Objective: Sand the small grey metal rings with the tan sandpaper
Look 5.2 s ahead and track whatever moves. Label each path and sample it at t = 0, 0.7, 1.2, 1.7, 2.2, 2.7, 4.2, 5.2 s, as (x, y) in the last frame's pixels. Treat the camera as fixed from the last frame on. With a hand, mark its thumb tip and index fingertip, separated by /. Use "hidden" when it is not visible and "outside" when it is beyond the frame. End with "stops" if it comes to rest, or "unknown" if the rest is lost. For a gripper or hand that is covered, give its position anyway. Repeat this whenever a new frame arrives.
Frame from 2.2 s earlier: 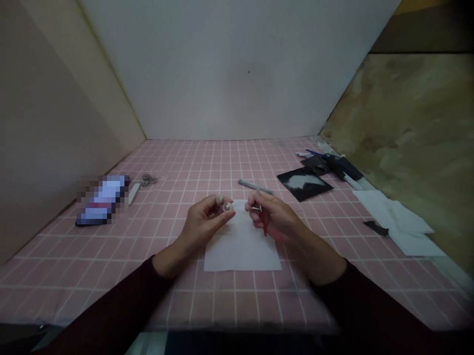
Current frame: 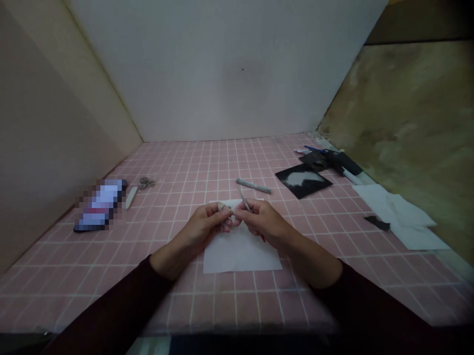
red-handled needle file: (249, 209) (246, 209) (244, 211) (247, 212) (245, 211) (247, 210) (236, 216) (234, 216)
left hand: (233, 210)/(231, 218) (237, 215)/(229, 217) (239, 222)/(232, 219) (237, 220)/(231, 216) (234, 212)/(227, 212) (234, 214)/(236, 208) (229, 211)/(227, 203) (228, 214)/(225, 204)

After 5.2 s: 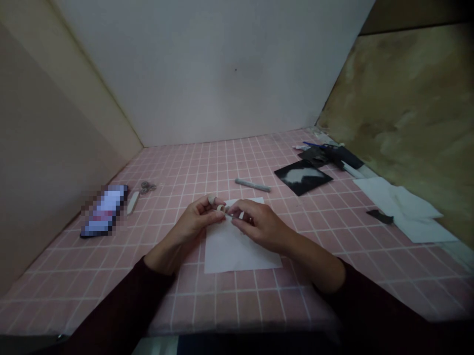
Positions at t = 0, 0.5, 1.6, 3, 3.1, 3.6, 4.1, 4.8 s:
right hand: (234, 220)/(230, 218) (239, 218)/(222, 215) stops

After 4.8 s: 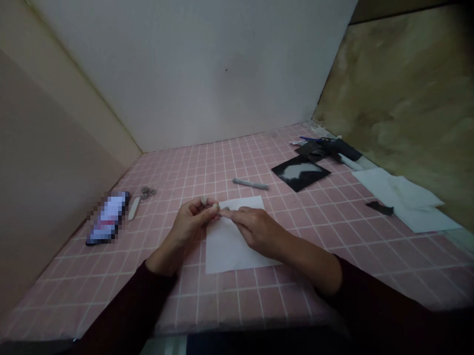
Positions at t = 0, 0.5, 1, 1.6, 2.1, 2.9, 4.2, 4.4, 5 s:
small grey ring: (216, 207) (216, 206) (217, 207) (218, 208) (218, 207) (217, 208) (206, 196) (205, 195) (209, 199)
red-handled needle file: hidden hidden (228, 216) (230, 215) (229, 214) hidden (258, 181) (261, 177) (250, 165)
left hand: (219, 208)/(216, 205) (219, 208)/(216, 204) (220, 210)/(217, 205) (221, 211)/(217, 204) (220, 210)/(218, 204) (221, 211)/(221, 205) (208, 196)/(208, 196) (208, 197)/(207, 195) (212, 199)/(213, 198)
right hand: (234, 220)/(216, 218) (234, 221)/(214, 216) (234, 221)/(216, 218) (232, 217)/(216, 215) (231, 218)/(215, 215) (231, 221)/(215, 217) (257, 186)/(245, 181) (267, 183)/(257, 180) (279, 172)/(273, 165)

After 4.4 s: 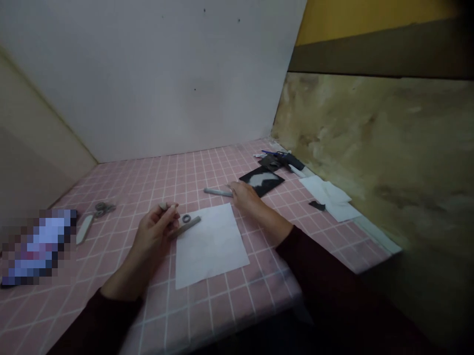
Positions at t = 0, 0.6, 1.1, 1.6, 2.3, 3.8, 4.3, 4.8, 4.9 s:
small grey ring: (175, 207) (179, 211) (181, 211) (178, 212) (189, 218) (192, 223) stops
red-handled needle file: (230, 186) (224, 174) stops
sandpaper sheet with tan back and black face: (261, 181) (262, 184) (263, 177) (280, 168) (208, 258) (215, 260) (214, 263) (217, 266) (213, 268)
left hand: (179, 209)/(177, 207) (183, 210)/(184, 210) (183, 210)/(184, 212) (183, 212)/(184, 212) (190, 221)/(191, 217) (196, 225)/(194, 229) (193, 223)/(192, 226) stops
right hand: (236, 191)/(227, 190) (246, 182)/(241, 176) (248, 184)/(245, 182) (276, 137)/(264, 143) (192, 224)/(196, 216) (198, 226)/(205, 229) (197, 225)/(203, 228) stops

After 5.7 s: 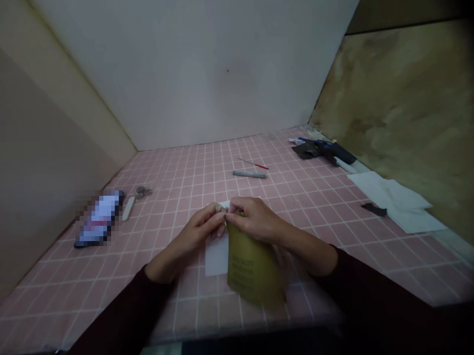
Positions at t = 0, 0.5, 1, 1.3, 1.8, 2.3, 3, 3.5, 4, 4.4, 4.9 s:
sandpaper sheet with tan back and black face: (254, 263) (255, 271) (259, 269) (254, 273) (245, 269) (241, 272) (240, 269) (252, 266) (241, 273) (244, 277) (245, 275)
right hand: (227, 217)/(235, 219) (222, 223)/(233, 224) (222, 225)/(230, 229) (224, 223)/(235, 225) (219, 224)/(232, 229) (220, 224)/(232, 229) (220, 223)/(230, 225) (222, 224)/(234, 224) (221, 225)/(233, 225) (222, 225)/(231, 222) (224, 224)/(231, 220)

